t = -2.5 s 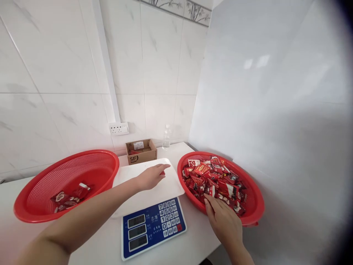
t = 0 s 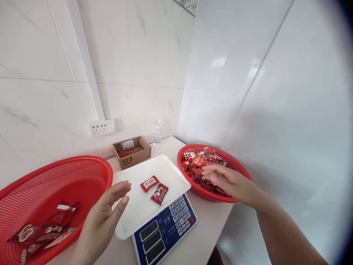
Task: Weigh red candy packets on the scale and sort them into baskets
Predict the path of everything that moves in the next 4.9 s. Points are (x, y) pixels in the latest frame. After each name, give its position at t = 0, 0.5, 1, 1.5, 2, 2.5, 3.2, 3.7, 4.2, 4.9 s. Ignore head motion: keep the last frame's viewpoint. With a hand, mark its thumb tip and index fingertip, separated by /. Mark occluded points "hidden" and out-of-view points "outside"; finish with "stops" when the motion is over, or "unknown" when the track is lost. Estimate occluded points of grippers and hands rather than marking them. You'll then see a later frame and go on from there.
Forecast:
dark red candy packet with white logo: hidden hidden hidden (180, 170) (160, 176) stops
small dark red candy packet: hidden hidden hidden hidden hidden hidden hidden (206, 160) (156, 176) (188, 169)
left hand: (126, 196)/(127, 185) (135, 200)/(135, 188) (134, 201)/(135, 189) (133, 199)/(134, 187) (126, 197)/(128, 186) (130, 198)/(131, 187) (131, 199)/(133, 188) (130, 199)/(132, 189) (126, 199)/(129, 188) (130, 200)/(132, 187)
right hand: (210, 176)/(206, 171) (209, 177)/(206, 172) (210, 162)/(208, 162) (183, 162)/(188, 171) (181, 160)/(185, 167) (209, 184)/(206, 181) (210, 165)/(208, 159) (201, 162)/(201, 154) (150, 179)/(148, 173) (190, 176)/(186, 168)

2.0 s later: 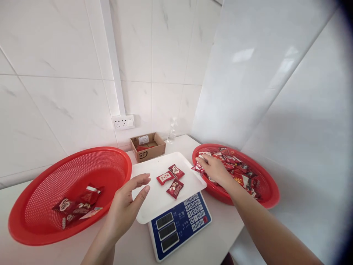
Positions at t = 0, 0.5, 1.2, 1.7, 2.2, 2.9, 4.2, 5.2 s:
small dark red candy packet: hidden hidden hidden (225, 160) (172, 170) (204, 168) hidden hidden
red and white candy packet: hidden hidden hidden hidden hidden hidden (190, 173) (176, 177)
right hand: (198, 157)/(202, 164) (226, 184)/(223, 182) (228, 165)/(226, 160) (220, 161)/(219, 154) (167, 172)/(165, 167) (206, 174)/(201, 166) (188, 165)/(186, 162) (177, 171)/(180, 175)

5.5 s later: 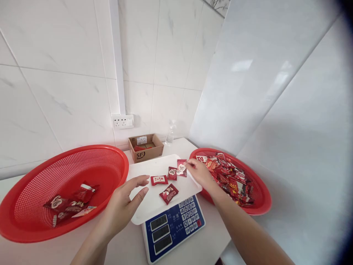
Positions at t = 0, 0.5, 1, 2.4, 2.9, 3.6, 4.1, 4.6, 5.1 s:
small orange candy packet: hidden hidden hidden hidden hidden hidden (206, 172) (182, 171) (165, 182)
left hand: (146, 186)/(148, 177) (151, 189)/(153, 181) (149, 189)/(153, 182) (149, 189)/(153, 181) (150, 189)/(153, 183) (150, 191)/(153, 184) (150, 191)/(153, 183) stops
right hand: (185, 162)/(184, 167) (207, 166)/(205, 157) (203, 158)/(209, 149) (206, 181)/(200, 175) (211, 183)/(207, 183) (200, 174)/(199, 177) (207, 166)/(205, 170) (183, 165)/(181, 168) (165, 184)/(162, 179)

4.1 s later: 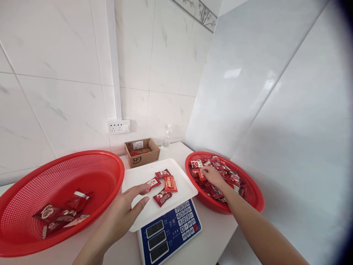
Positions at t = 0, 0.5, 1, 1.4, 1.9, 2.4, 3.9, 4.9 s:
red plastic mesh basket: (62, 201) (62, 201) (62, 201) (62, 201) (62, 201) (62, 201) (62, 201) (90, 191)
small orange candy packet: (202, 175) (178, 175) (161, 186) stops
left hand: (145, 196)/(149, 188) (144, 192)/(148, 185) (143, 192)/(147, 186) (144, 194)/(148, 187) (144, 194)/(148, 187) (145, 193)/(149, 186) (144, 195)/(149, 188) (109, 209)/(108, 197)
right hand: (202, 170)/(201, 174) (178, 169)/(177, 172) (161, 188)/(158, 184) (160, 184)/(161, 174) (196, 175)/(191, 172) (201, 190)/(196, 191) (202, 194)/(199, 189) (204, 200)/(201, 189)

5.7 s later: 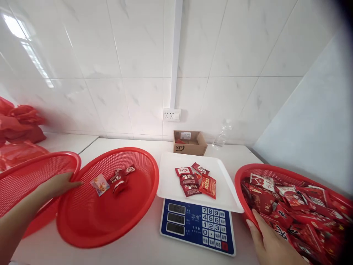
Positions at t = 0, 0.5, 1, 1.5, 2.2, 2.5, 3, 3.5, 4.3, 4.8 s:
red plastic mesh basket: (109, 196) (90, 194) (24, 190) (24, 190) (24, 190) (24, 190) (24, 190) (24, 190) (24, 190) hidden
red plastic mesh basket: (34, 184) (81, 171) (124, 159) stops
orange-red candy packet with yellow lettering: (208, 185) (208, 185) (208, 185) (208, 185) (208, 185) (208, 185) (217, 189) (214, 169) (198, 180) (150, 157)
small orange candy packet: (197, 179) (197, 179) (197, 179) (197, 179) (197, 179) (170, 165) (194, 165) hidden hidden hidden

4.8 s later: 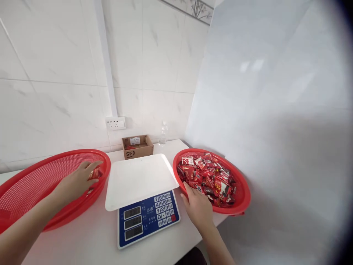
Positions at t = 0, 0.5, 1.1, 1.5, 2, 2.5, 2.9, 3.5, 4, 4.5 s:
orange-red candy packet with yellow lettering: (95, 175) (58, 201) stops
red candy packet with black and white print: hidden hidden (188, 161) (129, 176) stops
red and gold candy packet: hidden hidden hidden hidden (212, 182) (192, 159) (140, 169) stops
left hand: (98, 174)/(102, 163) (114, 181)/(116, 170) (124, 180)/(129, 171) (116, 177)/(120, 168) (117, 177)/(123, 169) (118, 179)/(122, 168) (117, 178)/(122, 168) (117, 180)/(123, 171) (120, 181)/(126, 172) (122, 184)/(130, 175)
right hand: (186, 193)/(185, 184) (198, 191)/(192, 183) (192, 167)/(189, 157) (168, 167)/(164, 159) (220, 187)/(222, 178) (202, 163)/(205, 153) (189, 172)/(191, 161) (200, 173)/(199, 171) (195, 176)/(198, 174) (195, 180)/(197, 177)

